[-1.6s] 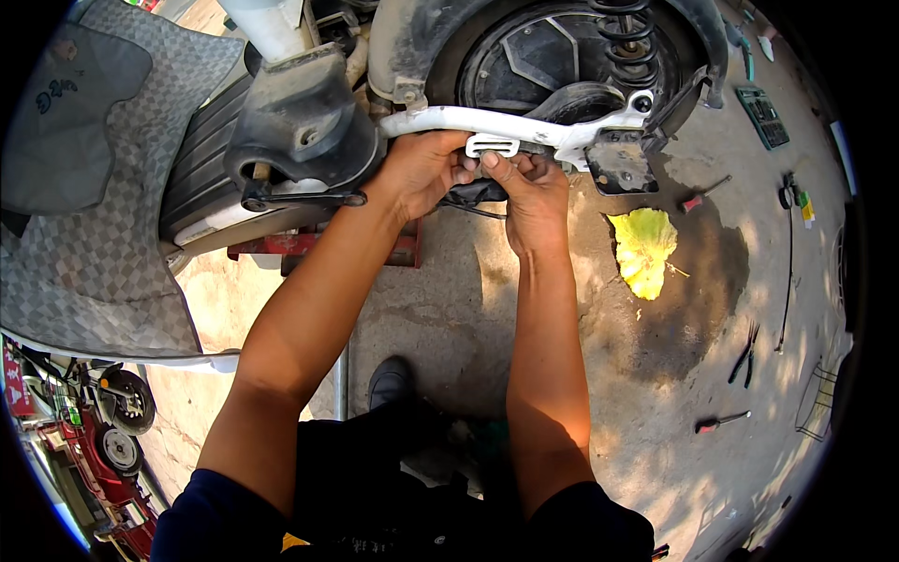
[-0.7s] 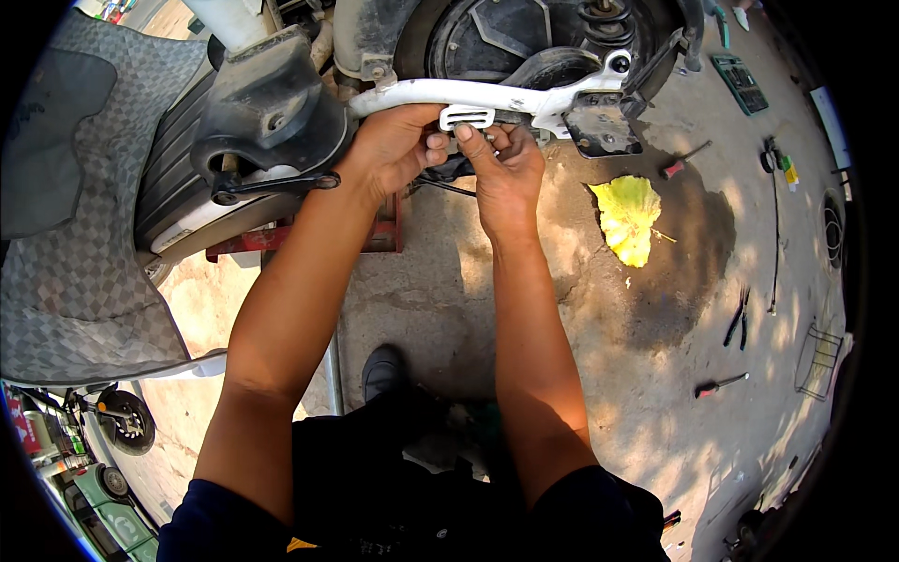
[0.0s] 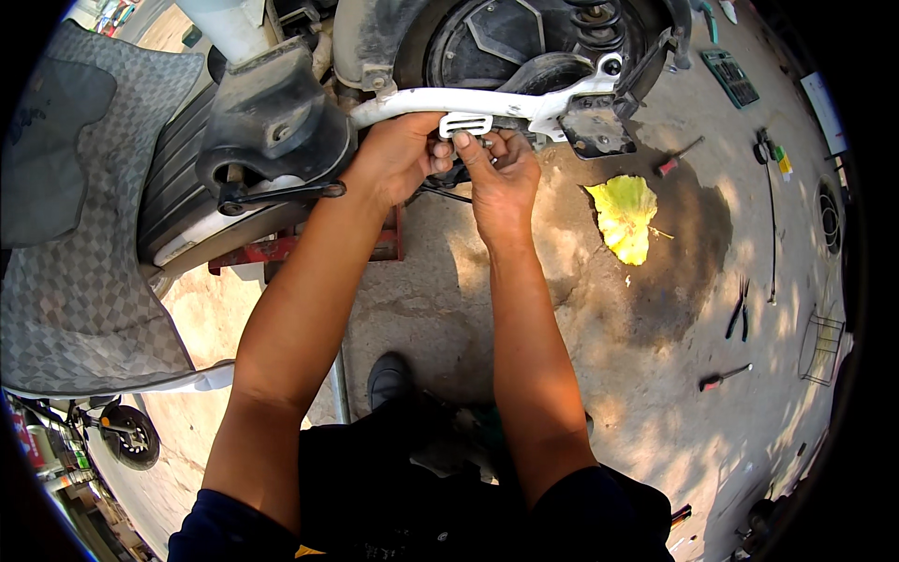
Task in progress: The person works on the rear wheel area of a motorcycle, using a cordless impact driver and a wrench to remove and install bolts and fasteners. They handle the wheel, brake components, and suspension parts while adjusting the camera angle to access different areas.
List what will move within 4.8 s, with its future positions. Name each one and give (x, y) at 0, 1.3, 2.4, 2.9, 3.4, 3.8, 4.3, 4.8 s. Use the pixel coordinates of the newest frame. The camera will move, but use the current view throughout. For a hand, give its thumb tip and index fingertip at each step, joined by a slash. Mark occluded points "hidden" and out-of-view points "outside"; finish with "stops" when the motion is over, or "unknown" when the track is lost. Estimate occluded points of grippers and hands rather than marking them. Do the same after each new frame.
left hand: (449, 107)/(463, 115) (426, 111)/(446, 114) (423, 107)/(440, 115) (430, 112)/(445, 118) (429, 108)/(447, 119) (424, 107)/(440, 116) (415, 103)/(430, 113) (413, 105)/(426, 113)
right hand: (461, 134)/(479, 124) (450, 136)/(470, 127) (447, 135)/(467, 130) (450, 135)/(469, 128) (448, 135)/(466, 127) (443, 134)/(464, 127) stops

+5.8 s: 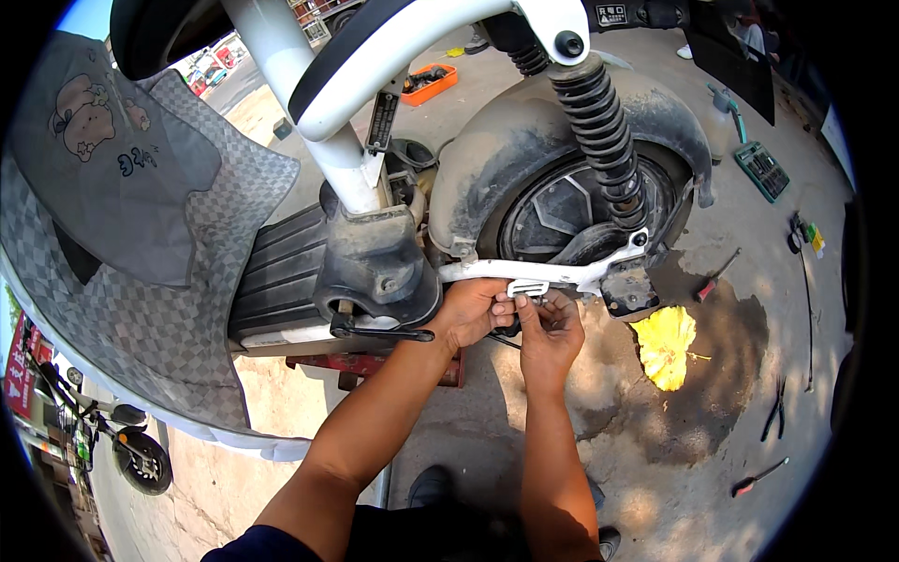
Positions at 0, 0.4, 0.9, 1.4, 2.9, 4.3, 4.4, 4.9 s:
left hand: (511, 281)/(522, 282) (520, 279)/(527, 286) (517, 276)/(521, 280) (514, 275)/(521, 278) (477, 264)/(496, 266) (519, 263)/(520, 279) (518, 256)/(517, 274) (513, 269)/(520, 281)
right hand: (522, 298)/(540, 293) (526, 302)/(544, 304) (520, 301)/(527, 297) (511, 299)/(523, 301) (505, 296)/(519, 299) (518, 290)/(531, 297) (517, 282)/(529, 292) (524, 292)/(507, 302)

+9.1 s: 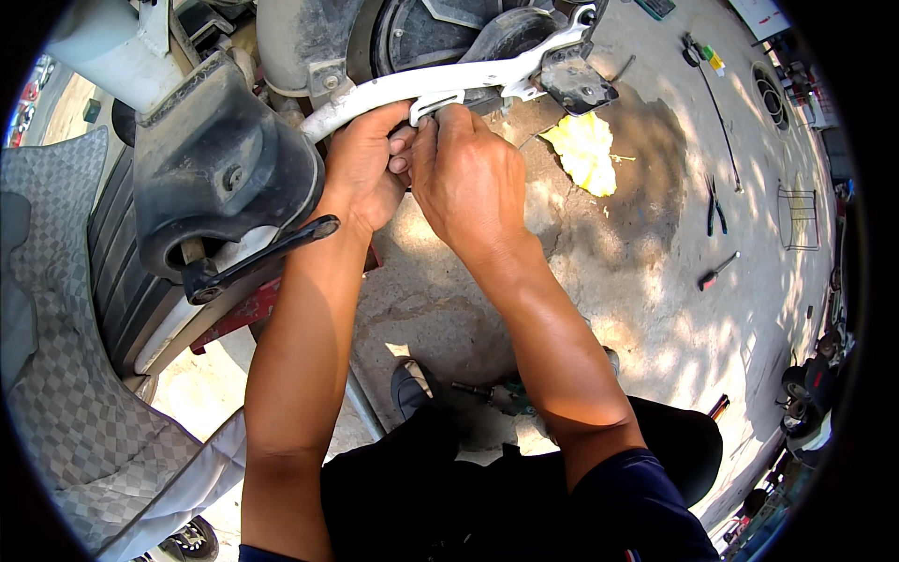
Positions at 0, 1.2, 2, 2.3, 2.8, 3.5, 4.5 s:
scooter rear wheel with black hub motor: (471, 21) (471, 21) (471, 21) (471, 21) (471, 21) (454, 43) (463, 42)
left hand: (408, 99)/(422, 108) (399, 98)/(407, 117) (404, 100)/(419, 107) (400, 106)/(418, 110) (408, 171)/(396, 136) (428, 143)/(365, 143) (430, 135)/(383, 152)
right hand: (428, 125)/(447, 139) (418, 124)/(444, 133) (441, 169)/(453, 168) (590, 244)/(596, 232) (597, 77)/(588, 47) (561, 54)/(527, 6) (612, 47)/(602, 36)

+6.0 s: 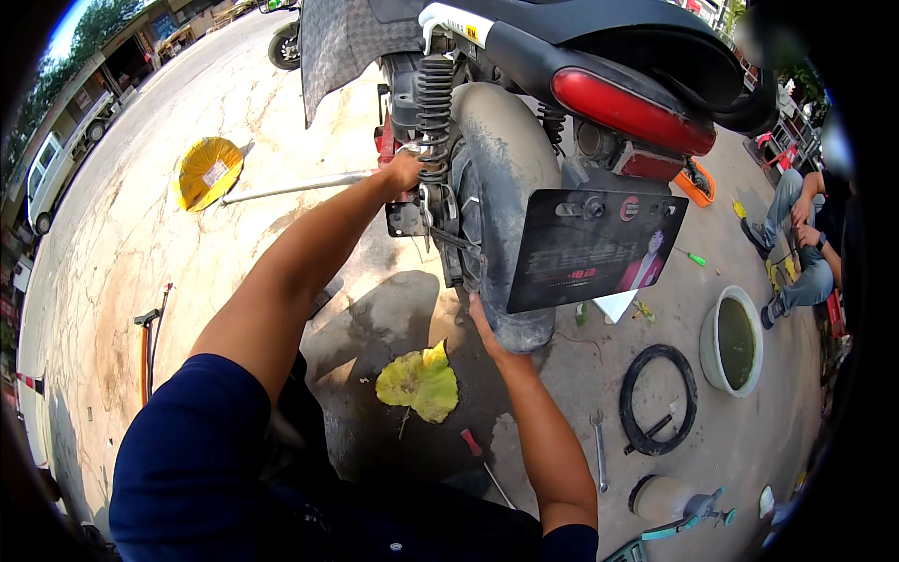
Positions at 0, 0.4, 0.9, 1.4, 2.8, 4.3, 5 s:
scooter rear wheel with black hub motor: (471, 218) (490, 219) (498, 212) (503, 214) (507, 226) (508, 216) (497, 220)
left hand: (420, 174)/(436, 161) (424, 149)/(445, 134) (444, 162)/(470, 143) (447, 165)/(474, 142) (466, 181)/(491, 152) (490, 180)/(515, 143) (492, 206)/(521, 160)
right hand: (470, 301)/(486, 273) (461, 295)/(478, 275) (470, 287)/(500, 261) (470, 288)/(499, 259) (469, 290)/(496, 264) (468, 299)/(493, 262) (505, 233)/(512, 231)

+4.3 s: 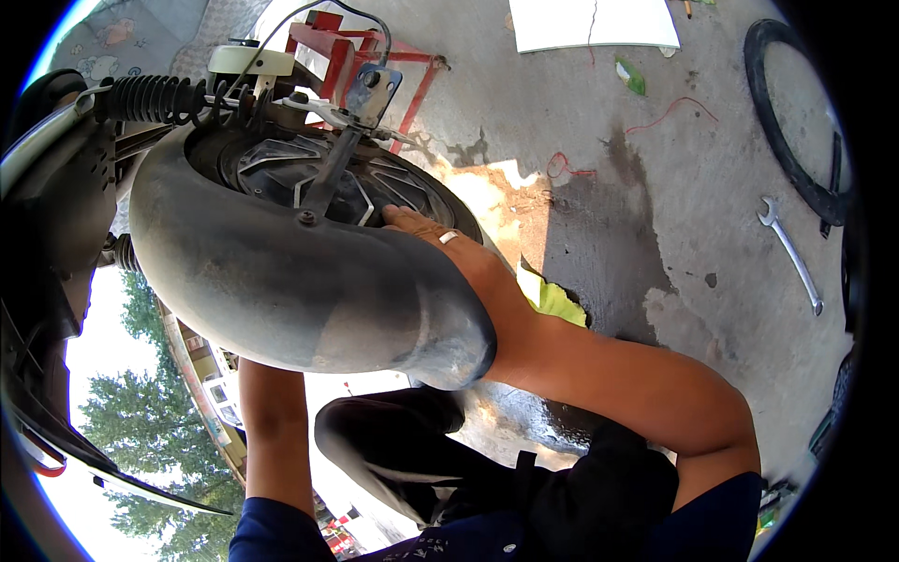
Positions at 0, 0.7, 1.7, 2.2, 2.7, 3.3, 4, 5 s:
left hand: (281, 177)/(234, 130) (283, 228)/(218, 175) (296, 196)/(232, 162) (285, 219)/(234, 185) (279, 252)/(225, 217) (262, 174)/(241, 161) (294, 157)/(291, 155) (268, 174)/(284, 174)
right hand: (399, 318)/(382, 245) (404, 147)/(409, 134) (389, 155)/(388, 138) (374, 162)/(382, 143) (406, 149)/(407, 143) (392, 149)/(401, 140) (469, 128)/(473, 118) (492, 173)/(494, 170)

